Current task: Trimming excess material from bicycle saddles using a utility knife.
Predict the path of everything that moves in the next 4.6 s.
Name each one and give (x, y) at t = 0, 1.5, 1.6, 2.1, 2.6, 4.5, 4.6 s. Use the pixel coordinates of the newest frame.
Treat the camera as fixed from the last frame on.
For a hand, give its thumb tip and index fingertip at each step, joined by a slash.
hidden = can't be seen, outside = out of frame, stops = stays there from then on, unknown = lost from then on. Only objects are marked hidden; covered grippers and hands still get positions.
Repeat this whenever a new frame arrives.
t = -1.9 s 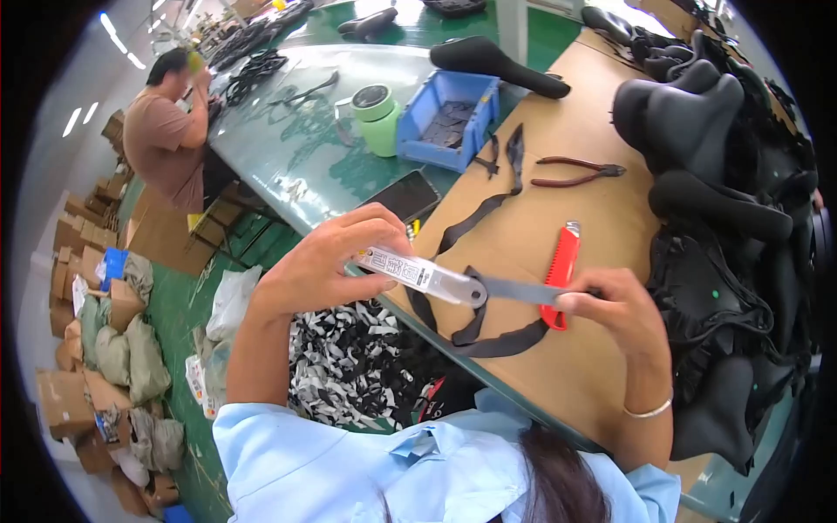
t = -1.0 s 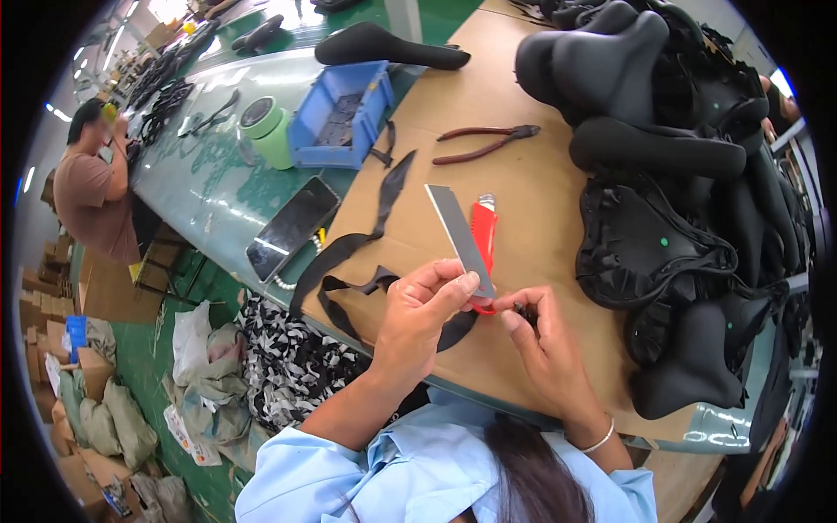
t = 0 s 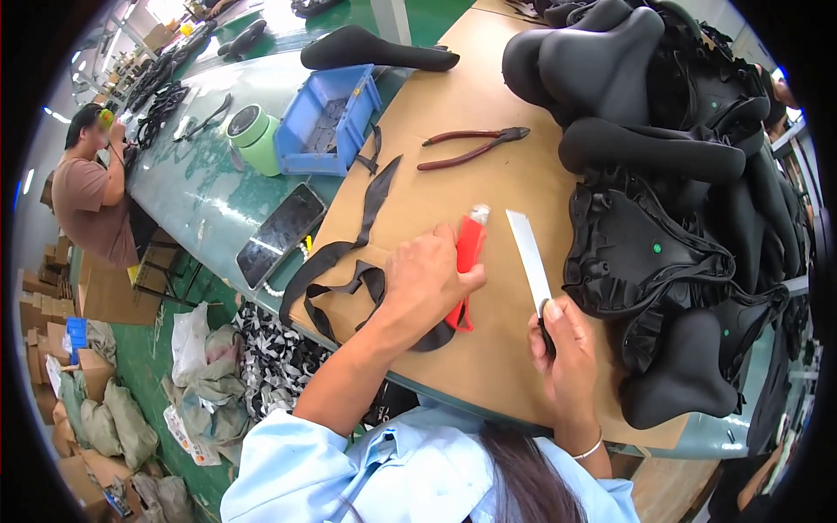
red utility knife: (467, 261) (509, 305) (542, 308) (708, 399) (543, 271) (596, 344) (599, 344)
steel snap-off blade: (530, 259) (502, 282) (539, 276) hidden hidden hidden hidden
black bicycle saddle: (641, 248) (641, 248) (641, 248) (612, 256) (479, 281) (491, 284) (490, 284)
left hand: (469, 267)/(443, 245) (470, 264)/(516, 267) (516, 284)/(554, 279) (554, 316)/(569, 282) (525, 292)/(518, 290) (524, 284)/(508, 290) (523, 284)/(507, 291)
right hand: (554, 303)/(535, 326) (510, 368)/(533, 292) (537, 362)/(552, 297) (701, 410)/(699, 377) (555, 309)/(586, 280) (548, 378)/(562, 330) (553, 375)/(565, 326)

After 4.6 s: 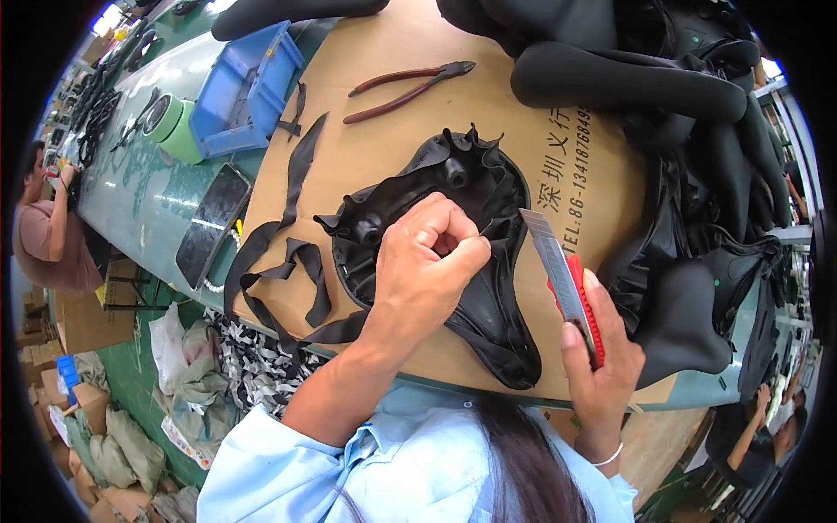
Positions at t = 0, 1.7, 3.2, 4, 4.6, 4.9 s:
red utility knife: (578, 307) (569, 347) (521, 357) (524, 233) (542, 364) (537, 350)
black bicycle saddle: (438, 248) (460, 213) (436, 257) (423, 284) (420, 277) (433, 279)
left hand: (480, 244)/(461, 253) (473, 286)/(465, 267) (525, 241)/(512, 241) (359, 254)/(349, 233) (482, 341)/(473, 345) (440, 322)/(436, 339)
right hand: (526, 344)/(536, 287) (568, 349)/(579, 326) (532, 357)/(524, 310) (496, 267)/(512, 221) (554, 395)/(539, 345) unknown

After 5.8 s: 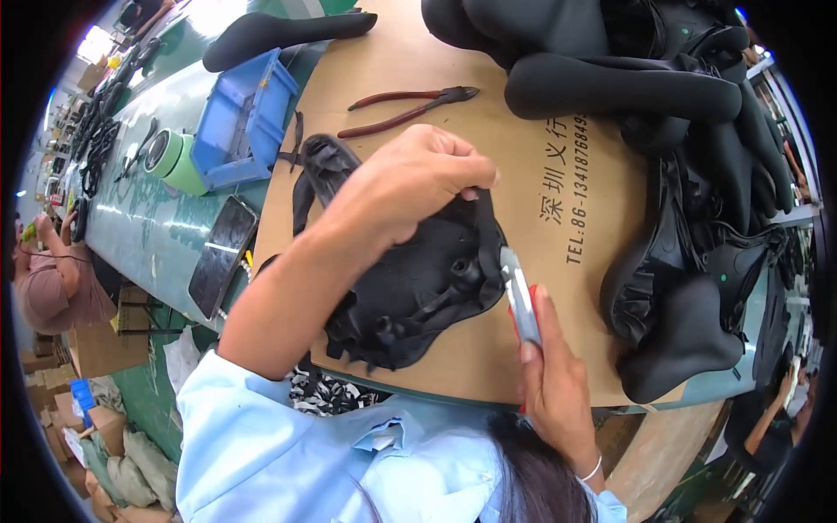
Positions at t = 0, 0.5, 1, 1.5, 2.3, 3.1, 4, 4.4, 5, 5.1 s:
red utility knife: (524, 320) (530, 329) (546, 300) (555, 306) (551, 283) (596, 387) (651, 309) (630, 307) (588, 317) (578, 322)
black bicycle saddle: (405, 261) (433, 264) (420, 234) (426, 222) (447, 352) (462, 357) outside outside stops
black bicycle saddle: hidden hidden hidden hidden hidden hidden (458, 30) outside (438, 236) (430, 241)
black bicycle saddle: (530, 21) (530, 21) (530, 21) (530, 21) (530, 21) (530, 21) (530, 21) (539, 9) (480, 18) (480, 18)
black trimmed cover strip: (484, 216) (453, 123) (493, 198) (503, 216) (429, 269) (247, 113) hidden hidden (388, 49) (388, 49)
left hand: (497, 190)/(476, 209) (486, 82)/(508, 90) (515, 205)/(487, 209) (493, 224)/(499, 215) (456, 219)/(457, 247) (362, 166)/(349, 161) outside (531, 5)/outside (457, 323)/(434, 314) (479, 279)/(453, 278)
right hand: (530, 342)/(540, 282) (536, 342)/(550, 284) (553, 319)/(548, 261) (561, 337)/(558, 281) (582, 305)/(542, 257) (541, 413)/(575, 361) (629, 305)/(653, 277) (602, 313)/(624, 282) (568, 333)/(580, 304) (559, 346)/(569, 313)

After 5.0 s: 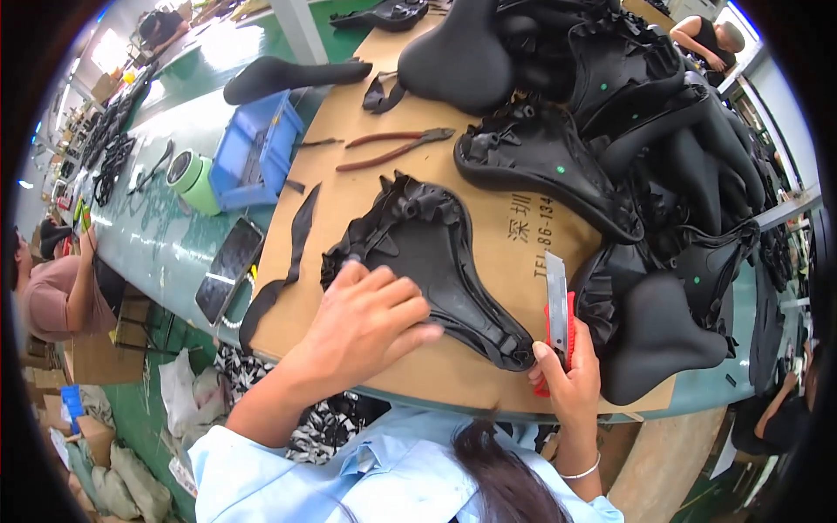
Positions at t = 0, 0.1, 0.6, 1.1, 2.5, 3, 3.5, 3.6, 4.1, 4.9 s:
red utility knife: (558, 327) (548, 332) (524, 289) (513, 301) (593, 342) (506, 369) (526, 370) (506, 351) (540, 276) (521, 414)
black bicycle saddle: (421, 261) (414, 266) (413, 273) (412, 271) (414, 262) (425, 277) (424, 281) (419, 279) (432, 317) (435, 319)
left hand: (432, 329)/(412, 322) (452, 291)/(429, 291) (455, 260)/(443, 269) (451, 276)/(442, 281) (461, 308)/(451, 304) (493, 286)/(482, 278) (460, 196)/(457, 177) (422, 201)/(419, 183) (473, 351)/(444, 349) (452, 346)/(442, 364)
right hand: (539, 343)/(551, 317) (531, 354)/(541, 325) (528, 305)/(540, 258) (526, 320)/(512, 275) (603, 366)/(559, 332) (507, 369)/(508, 327) (509, 396)/(509, 347) (476, 374)/(483, 335) (522, 300)/(530, 264) (526, 447)/(532, 399)

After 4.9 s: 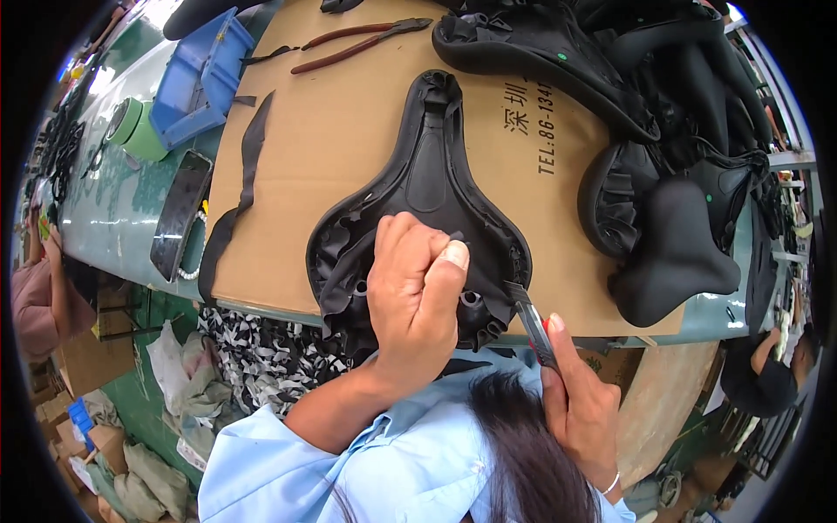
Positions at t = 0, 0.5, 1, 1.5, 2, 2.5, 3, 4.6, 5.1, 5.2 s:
red utility knife: (539, 337) (518, 225) (522, 220) (526, 229) (516, 292) (545, 197) (555, 258) (617, 256) (745, 247) (740, 252)
black bicycle saddle: (425, 229) (373, 195) (391, 178) (403, 166) (394, 165) (415, 282) (421, 279) (413, 253) (405, 9) outside
black trimmed cover strip: (468, 255) (448, 141) (485, 106) (466, 157) (455, 105) (450, 145) (463, 212) (226, 216) (272, 132) (282, 103)
left hand: (455, 251)/(444, 276) (455, 49)/(453, 82) (504, 56)/(487, 82) (449, 148)/(445, 126) (451, 51)/(428, 62) (432, 112)/(418, 161) (483, 156)/(438, 144) (158, 214)/(176, 236) outside/(346, 6) outside
right hand: (545, 377)/(554, 318) (525, 249)/(519, 187) (517, 246)/(524, 179) (544, 265)/(536, 197) (515, 310)/(524, 248) (569, 219)/(525, 164) (587, 303)/(566, 232) (555, 287)/(596, 223) (700, 210)/(724, 186) (700, 217)/(722, 192)

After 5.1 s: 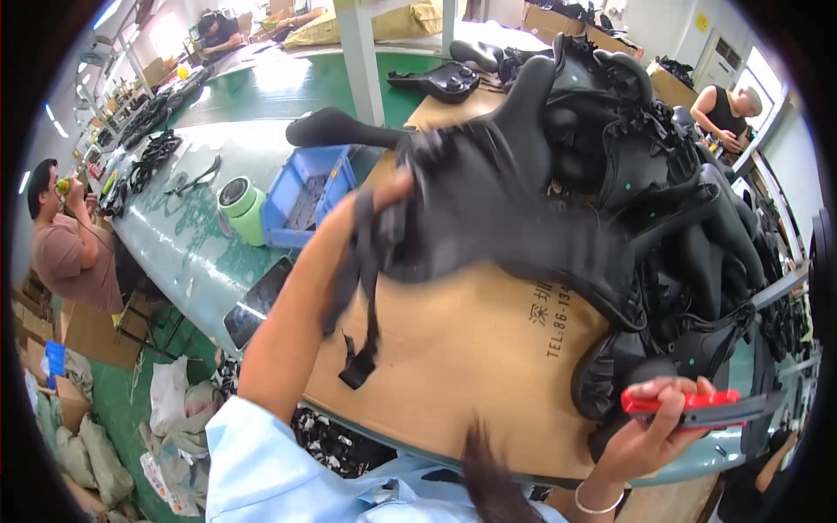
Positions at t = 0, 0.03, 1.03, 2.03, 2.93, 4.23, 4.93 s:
red utility knife: (687, 405) (683, 409) (577, 412) (548, 326) (537, 382) (532, 419) (544, 441)
black bicycle saddle: (477, 209) (493, 155) (489, 76) hidden hidden hidden hidden
black bicycle saddle: (523, 111) (523, 111) (491, 219) (456, 324) (453, 330) (459, 330) (457, 355)
black trimmed cover strip: (364, 281) (376, 263) (488, 444) stops
left hand: (413, 181)/(435, 190) (413, 149)/(437, 160) (505, 265)/(544, 236) (499, 319)/(485, 323) (494, 333)/(484, 336) (476, 370)/(470, 362) (501, 380)/(493, 369)
right hand: (650, 386)/(679, 362) (650, 390)/(677, 367) (548, 412)/(569, 394) (526, 346)/(545, 321) (547, 398)/(542, 360) (541, 434)/(525, 401) (546, 444)/(563, 402)

